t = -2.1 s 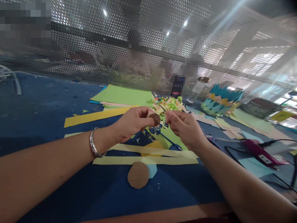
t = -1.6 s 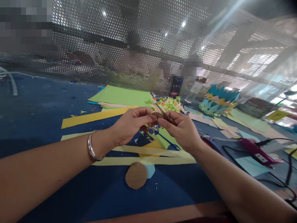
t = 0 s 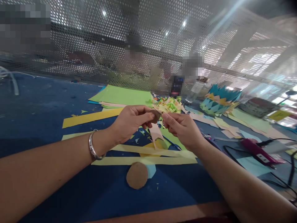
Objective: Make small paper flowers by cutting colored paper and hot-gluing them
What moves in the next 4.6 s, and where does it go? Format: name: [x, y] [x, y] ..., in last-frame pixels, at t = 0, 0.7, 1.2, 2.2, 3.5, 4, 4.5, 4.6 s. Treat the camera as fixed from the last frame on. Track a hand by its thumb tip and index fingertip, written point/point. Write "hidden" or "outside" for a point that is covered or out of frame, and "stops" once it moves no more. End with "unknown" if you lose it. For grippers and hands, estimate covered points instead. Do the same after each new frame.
small brown cardboard disc: [155, 115] [153, 117] [152, 118] [148, 123] [127, 142] hidden hidden hidden
large brown cardboard disc: [137, 175] [137, 175] [137, 175] [137, 175] [137, 175] [134, 176] [127, 175] [125, 175]
dark-handled thread snips: [162, 113] [161, 115] [161, 116] [160, 121] [164, 130] [164, 134] stops
left hand: [156, 115]/[157, 118] [155, 118]/[154, 121] [156, 120]/[153, 124] [149, 125]/[150, 128] [129, 138]/[121, 133] [132, 167]/[134, 167] unknown
right hand: [163, 114]/[168, 129] [161, 117]/[170, 130] [161, 118]/[170, 131] [158, 122]/[173, 131] [154, 131]/[168, 136] [156, 136]/[166, 138] [157, 135]/[164, 136] [157, 135]/[164, 136]

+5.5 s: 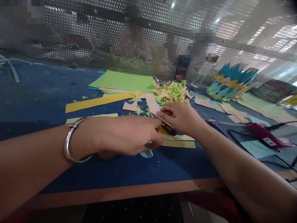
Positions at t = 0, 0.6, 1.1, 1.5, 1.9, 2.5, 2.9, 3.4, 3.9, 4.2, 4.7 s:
light blue paper circle: [147, 151] [159, 112] [154, 109] [150, 103] [154, 103] [153, 106] [153, 108] [157, 106] [157, 101] stops
left hand: [147, 147]/[150, 153] [166, 112]/[160, 113] [160, 105]/[156, 93] [155, 98]/[146, 90] [159, 102]/[150, 93] [156, 107]/[153, 96] [156, 109]/[156, 100] [165, 109]/[162, 100] [160, 104]/[160, 98] [160, 103]/[157, 92] [163, 106]/[155, 102]
right hand: [159, 114]/[164, 119] [162, 100]/[167, 111] [159, 103]/[164, 110] [160, 109]/[157, 107] [163, 110]/[160, 107] [159, 111]/[158, 111] [159, 111]/[160, 114] [160, 108]/[165, 111] [159, 106]/[166, 109] [159, 104]/[164, 110] [159, 106]/[163, 111]

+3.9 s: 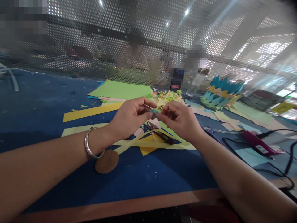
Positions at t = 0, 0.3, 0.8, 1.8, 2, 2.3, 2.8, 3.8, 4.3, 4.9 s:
light blue paper circle: [155, 112] [152, 112] [153, 112] [152, 116] [154, 116] [156, 117] [151, 125] [152, 109] [155, 109] [153, 113]
left hand: [157, 115]/[157, 108] [157, 114]/[155, 103] [160, 117]/[153, 113] [155, 123]/[152, 123] [151, 123]/[148, 124] [152, 121]/[150, 117] [149, 130]/[151, 126] [150, 110]/[153, 112] [155, 110]/[156, 111] [154, 110]/[156, 113]
right hand: [156, 116]/[163, 119] [157, 115]/[161, 120] [157, 116]/[161, 121] [159, 122]/[161, 125] [161, 122]/[163, 124] [162, 122]/[164, 124] [161, 124]/[162, 126] [158, 120]/[153, 116] [159, 117]/[158, 118] [157, 115]/[160, 117]

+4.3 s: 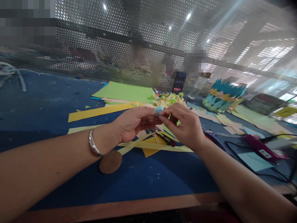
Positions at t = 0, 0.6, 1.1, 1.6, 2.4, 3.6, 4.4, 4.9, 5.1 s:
light blue paper circle: [159, 110] [157, 114] [158, 116] [159, 116] [156, 118] [159, 117] [153, 146] stops
pale pink paper circle: [142, 134] [142, 134] [142, 134] [142, 134] [142, 134] [142, 134] [149, 126] [154, 121] [155, 121]
left hand: [159, 111]/[160, 112] [158, 112]/[160, 115] [162, 113]/[160, 117] [161, 114]/[161, 120] [164, 122]/[161, 125] [163, 121]/[156, 129] [147, 137]/[140, 133] [159, 121]/[155, 118] [161, 120]/[157, 120]
right hand: [163, 118]/[162, 119] [161, 117]/[164, 118] [161, 116]/[166, 118] [159, 119]/[163, 115] [159, 119]/[164, 119] [161, 115]/[166, 119] [154, 143]/[157, 144] [157, 127]/[157, 124] [157, 127]/[157, 125]

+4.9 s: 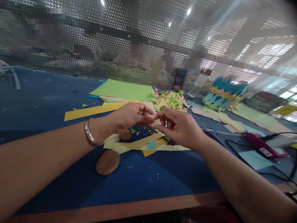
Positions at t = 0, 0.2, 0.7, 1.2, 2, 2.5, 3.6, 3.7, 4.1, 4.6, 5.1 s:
pale pink paper circle: [154, 120] [154, 120] [155, 118] [158, 117] [156, 117] [156, 121] [159, 122] [158, 124] [156, 112] stops
left hand: [158, 120]/[155, 116] [161, 119]/[156, 118] [161, 117]/[160, 121] [164, 121]/[161, 121] [160, 118]/[157, 119] [154, 124]/[152, 126] [159, 120]/[157, 115] [160, 124]/[159, 120] [158, 112]/[153, 114] [160, 111]/[158, 115] [161, 112]/[160, 109]
right hand: [156, 126]/[156, 122] [156, 126]/[157, 124] [161, 119]/[162, 121] [162, 118]/[164, 120] [159, 119]/[162, 121] [158, 123]/[160, 125] [163, 124]/[165, 125] [160, 125]/[164, 127] [164, 119]/[164, 119] [162, 120]/[157, 119] [161, 121]/[160, 121]

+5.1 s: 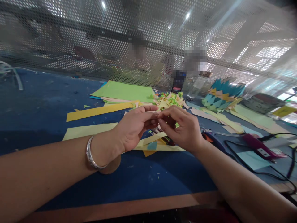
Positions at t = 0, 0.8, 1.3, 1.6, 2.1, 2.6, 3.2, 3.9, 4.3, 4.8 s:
light blue paper circle: [152, 146] [152, 146] [152, 146] [152, 146] [152, 146] [152, 146] [152, 146] [158, 129] [160, 114] [160, 112]
left hand: [161, 113]/[160, 110] [166, 117]/[164, 111] [164, 117]/[163, 113] [163, 118]/[161, 113] [165, 118]/[160, 108] [166, 120]/[159, 111] [164, 119]/[162, 115] [153, 134]/[155, 134] [158, 121]/[157, 119] [162, 114]/[156, 110]
right hand: [162, 121]/[160, 122] [163, 116]/[166, 117] [162, 117]/[165, 115] [161, 116]/[164, 114] [158, 118]/[163, 117] [160, 115]/[164, 117] [161, 116]/[165, 116] [163, 113]/[167, 115] [164, 117]/[165, 117] [164, 117]/[164, 116]

